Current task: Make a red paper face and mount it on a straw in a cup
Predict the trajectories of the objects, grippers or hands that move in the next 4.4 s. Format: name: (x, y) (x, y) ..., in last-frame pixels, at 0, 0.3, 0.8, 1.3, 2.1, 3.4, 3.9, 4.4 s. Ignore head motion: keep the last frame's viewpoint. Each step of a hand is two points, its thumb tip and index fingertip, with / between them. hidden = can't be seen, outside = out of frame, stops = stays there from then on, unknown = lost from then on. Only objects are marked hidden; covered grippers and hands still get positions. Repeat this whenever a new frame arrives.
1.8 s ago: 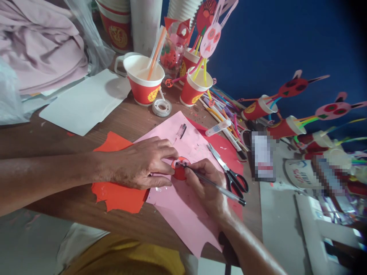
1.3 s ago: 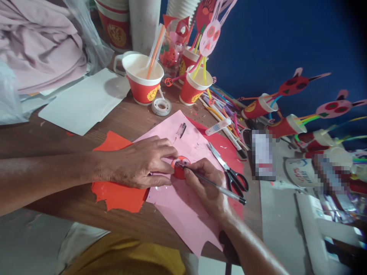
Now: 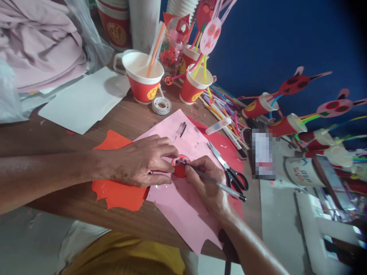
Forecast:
black ballpoint pen: (213, 181) (213, 181) (215, 182) (217, 182) (213, 179) (216, 181) (219, 179) (227, 182)
right hand: (187, 168)/(189, 169) (187, 168)/(188, 170) (188, 169)/(189, 172) (189, 168)/(191, 172) (188, 166)/(190, 169) (189, 167)/(191, 171) (190, 164)/(192, 166) (196, 166)/(198, 166)

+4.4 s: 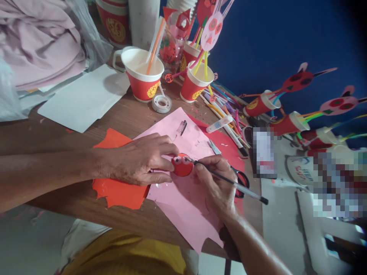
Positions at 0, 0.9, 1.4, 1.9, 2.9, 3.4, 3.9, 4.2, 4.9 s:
black ballpoint pen: (228, 181) (216, 176) (220, 176) (221, 236) (238, 194) (226, 174) stops
left hand: (170, 177)/(173, 174) (171, 177)/(174, 174) (171, 178)/(174, 174) (170, 177)/(171, 175) (169, 179)/(181, 173) stops
right hand: (197, 165)/(199, 165) (186, 162)/(189, 167) (190, 164)/(191, 168) (191, 205)/(187, 202) (207, 172)/(203, 162) (196, 162)/(199, 168) (194, 162)/(196, 166) (194, 163)/(196, 167) (196, 163)/(199, 168)

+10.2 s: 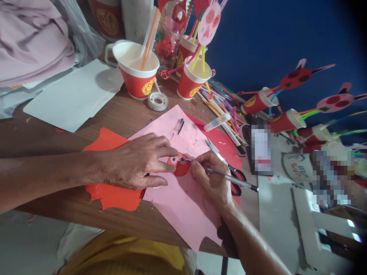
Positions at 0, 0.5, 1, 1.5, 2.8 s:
black ballpoint pen: (221, 174) (223, 175) (221, 174) (222, 174) (205, 218)
right hand: (193, 162)/(194, 166) (194, 162)/(196, 169) (192, 161)/(194, 164) (194, 161)/(196, 167) (183, 201)/(176, 207)

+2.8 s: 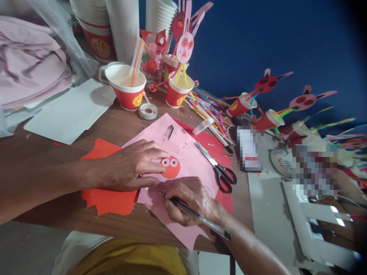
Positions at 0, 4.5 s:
black ballpoint pen: (194, 214) (212, 176)
right hand: (174, 201)/(167, 206) (191, 166)/(183, 159)

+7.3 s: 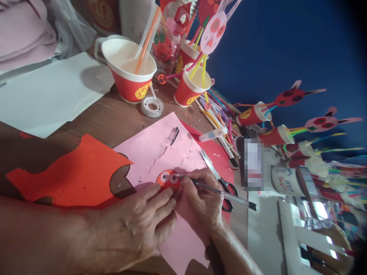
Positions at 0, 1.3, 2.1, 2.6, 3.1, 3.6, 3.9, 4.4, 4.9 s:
right hand: (184, 179)/(186, 181) (184, 178)/(187, 179) (187, 176)/(189, 180) (187, 176)/(189, 179) (187, 176)/(189, 181) (192, 175)/(193, 181) stops

